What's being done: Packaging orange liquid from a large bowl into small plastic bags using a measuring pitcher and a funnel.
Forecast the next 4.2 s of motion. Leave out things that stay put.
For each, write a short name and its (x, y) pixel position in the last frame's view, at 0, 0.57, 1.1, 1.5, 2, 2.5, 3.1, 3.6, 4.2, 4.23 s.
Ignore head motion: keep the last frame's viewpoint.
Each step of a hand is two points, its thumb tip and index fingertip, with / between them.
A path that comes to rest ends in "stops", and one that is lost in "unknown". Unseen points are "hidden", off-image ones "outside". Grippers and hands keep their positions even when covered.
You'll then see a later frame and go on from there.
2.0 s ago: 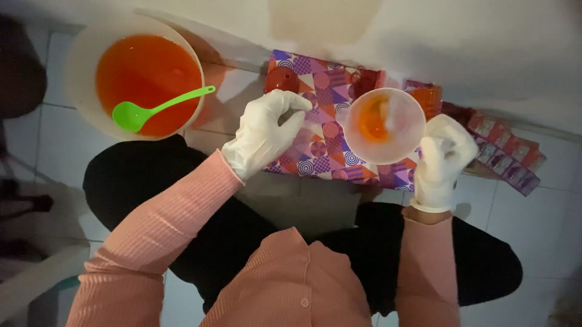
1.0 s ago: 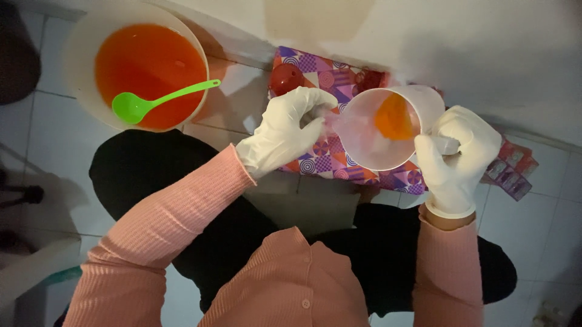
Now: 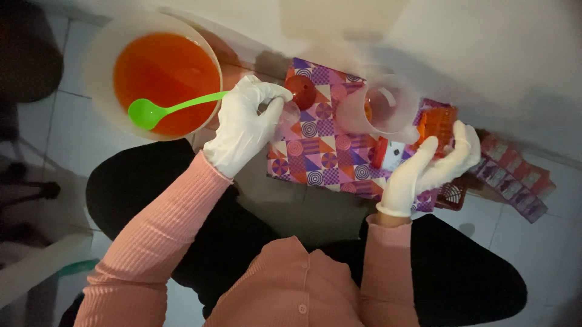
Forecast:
red plastic funnel: (299, 92) (295, 94) (305, 78) (292, 97) (312, 109) (323, 100) (336, 117) (327, 150) (325, 122) (326, 121)
small clear plastic bag: (287, 116) (277, 120) (281, 121) (287, 137) (298, 149) (308, 142) (300, 135) hidden hidden hidden
left hand: (282, 95)/(288, 89) (267, 105)/(275, 101) (275, 107)/(278, 103) (294, 107)/(294, 104) (310, 130)/(307, 117) (321, 121)/(321, 119) (328, 134)/(329, 102) (321, 159)/(329, 142) (332, 137)/(325, 132) (331, 135)/(324, 131)
right hand: (440, 132)/(464, 121) (308, 96)/(301, 90) (321, 98)/(324, 78) (313, 120)/(319, 103) (316, 121)/(327, 112) (351, 112)/(354, 99) (365, 110)/(361, 95) (346, 127)/(343, 116) (452, 127)/(453, 114) (444, 126)/(444, 116)

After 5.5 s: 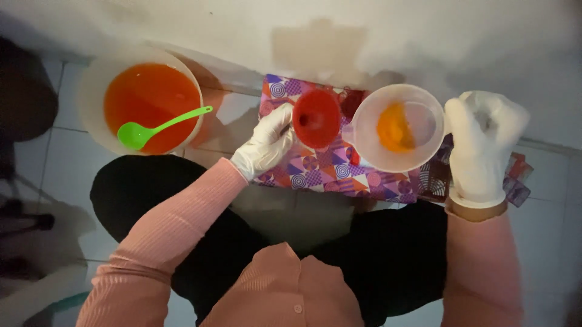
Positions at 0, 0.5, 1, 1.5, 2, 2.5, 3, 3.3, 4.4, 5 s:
translucent measuring pitcher: (398, 128) (417, 116) (406, 109) (415, 104) (423, 99) stops
red plastic funnel: (316, 119) (330, 125) (333, 134) (336, 135) stops
left hand: (302, 123)/(301, 132) (320, 138)/(323, 124) (322, 141)/(329, 138) (327, 139)/(331, 129) (325, 126)/(328, 130) (324, 121)/(327, 124) (327, 129)/(328, 127) (327, 123)/(332, 122) (326, 140)/(333, 130) (328, 142)/(334, 132)
right hand: (452, 111)/(470, 136) (448, 105)/(485, 136) (434, 109)/(473, 133) (432, 116)/(470, 139) (437, 115)/(469, 140) (424, 111)/(460, 141) (412, 106)/(456, 142) (409, 107)/(456, 143) (398, 107)/(448, 144) (388, 108)/(436, 144)

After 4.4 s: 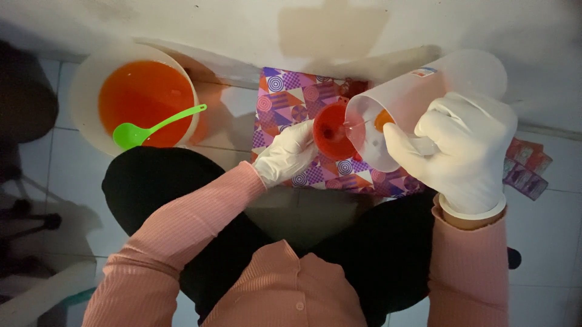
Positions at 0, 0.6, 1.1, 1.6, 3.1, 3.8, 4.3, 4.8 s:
right hand: (399, 110)/(454, 154) (388, 112)/(441, 153) (381, 115)/(434, 152) (380, 115)/(438, 157) (382, 114)/(437, 156) (384, 113)/(434, 157) (378, 115)/(430, 156) (383, 113)/(429, 156)

